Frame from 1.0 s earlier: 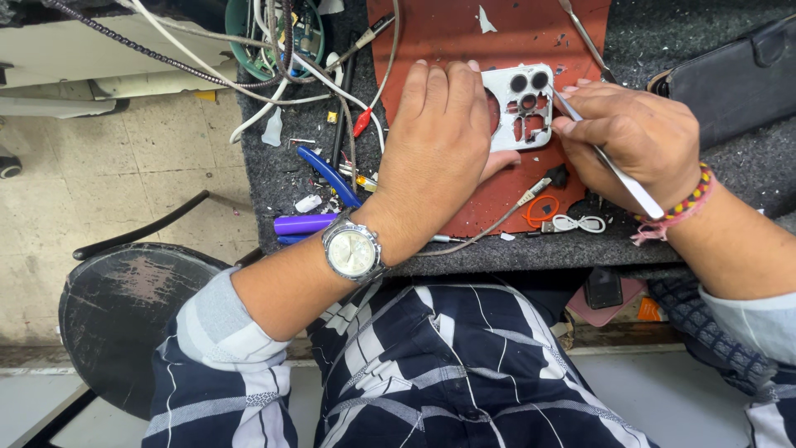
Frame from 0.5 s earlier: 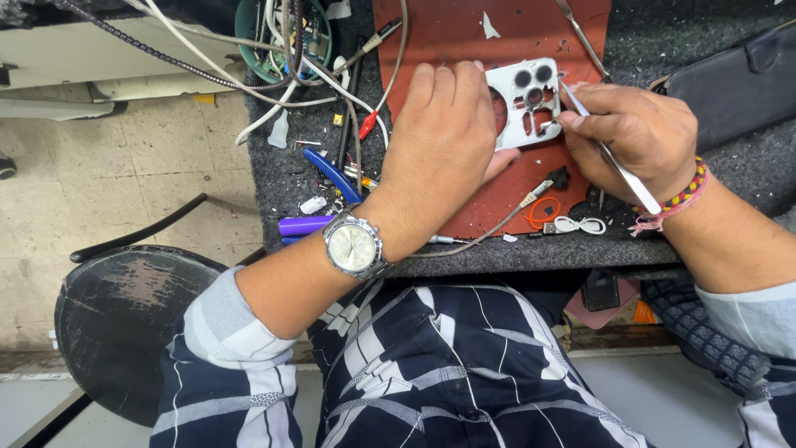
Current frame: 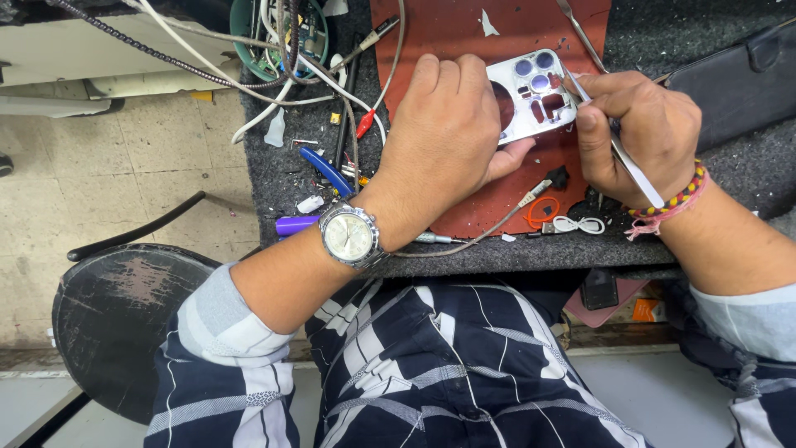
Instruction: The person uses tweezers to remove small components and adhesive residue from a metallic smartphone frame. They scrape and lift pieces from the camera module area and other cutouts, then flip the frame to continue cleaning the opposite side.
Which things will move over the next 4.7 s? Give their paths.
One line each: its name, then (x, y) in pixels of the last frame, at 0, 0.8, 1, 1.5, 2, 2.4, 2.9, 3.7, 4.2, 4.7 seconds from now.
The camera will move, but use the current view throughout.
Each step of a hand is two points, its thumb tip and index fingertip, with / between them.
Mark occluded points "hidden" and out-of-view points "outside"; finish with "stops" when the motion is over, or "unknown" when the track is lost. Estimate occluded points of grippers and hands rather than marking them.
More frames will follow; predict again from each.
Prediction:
metal tweezers: (616, 144) (609, 144) (594, 138) (657, 108) (665, 93) (638, 110) (644, 113) (604, 133) (642, 106) (648, 106)
flat metal pry tool: (593, 55) (593, 55) (593, 55) (593, 55) (593, 55) (593, 55) (588, 45) (570, 52) stops
right hand: (580, 103)/(609, 103) (561, 102)/(590, 101) (551, 106)/(580, 98) (624, 76)/(632, 86) (639, 77)/(638, 72) (596, 79)/(609, 87) (602, 83)/(613, 91) (554, 112)/(572, 98) (600, 79)/(607, 83) (597, 83)/(601, 86)

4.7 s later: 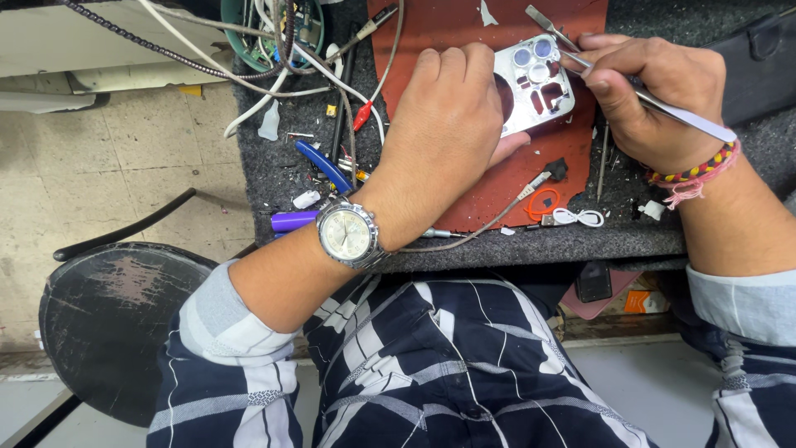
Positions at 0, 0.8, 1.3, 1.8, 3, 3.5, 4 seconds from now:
metal tweezers: (647, 97) (668, 69) (669, 60) (658, 65) (650, 88) (658, 94) (660, 81)
flat metal pry tool: (572, 46) (573, 49) (572, 66) (566, 71) stops
left hand: (520, 140)/(469, 90) (518, 139)/(467, 96) (508, 144)/(470, 95) (504, 147)/(465, 92) (505, 148)/(466, 95) (515, 139)/(466, 84) (495, 147)/(472, 55)
right hand: (596, 73)/(600, 77) (595, 61)/(624, 51) (601, 64)/(628, 65) (582, 79)/(619, 75) (584, 78)/(614, 85) (583, 81)/(616, 86) (591, 80)/(623, 67)

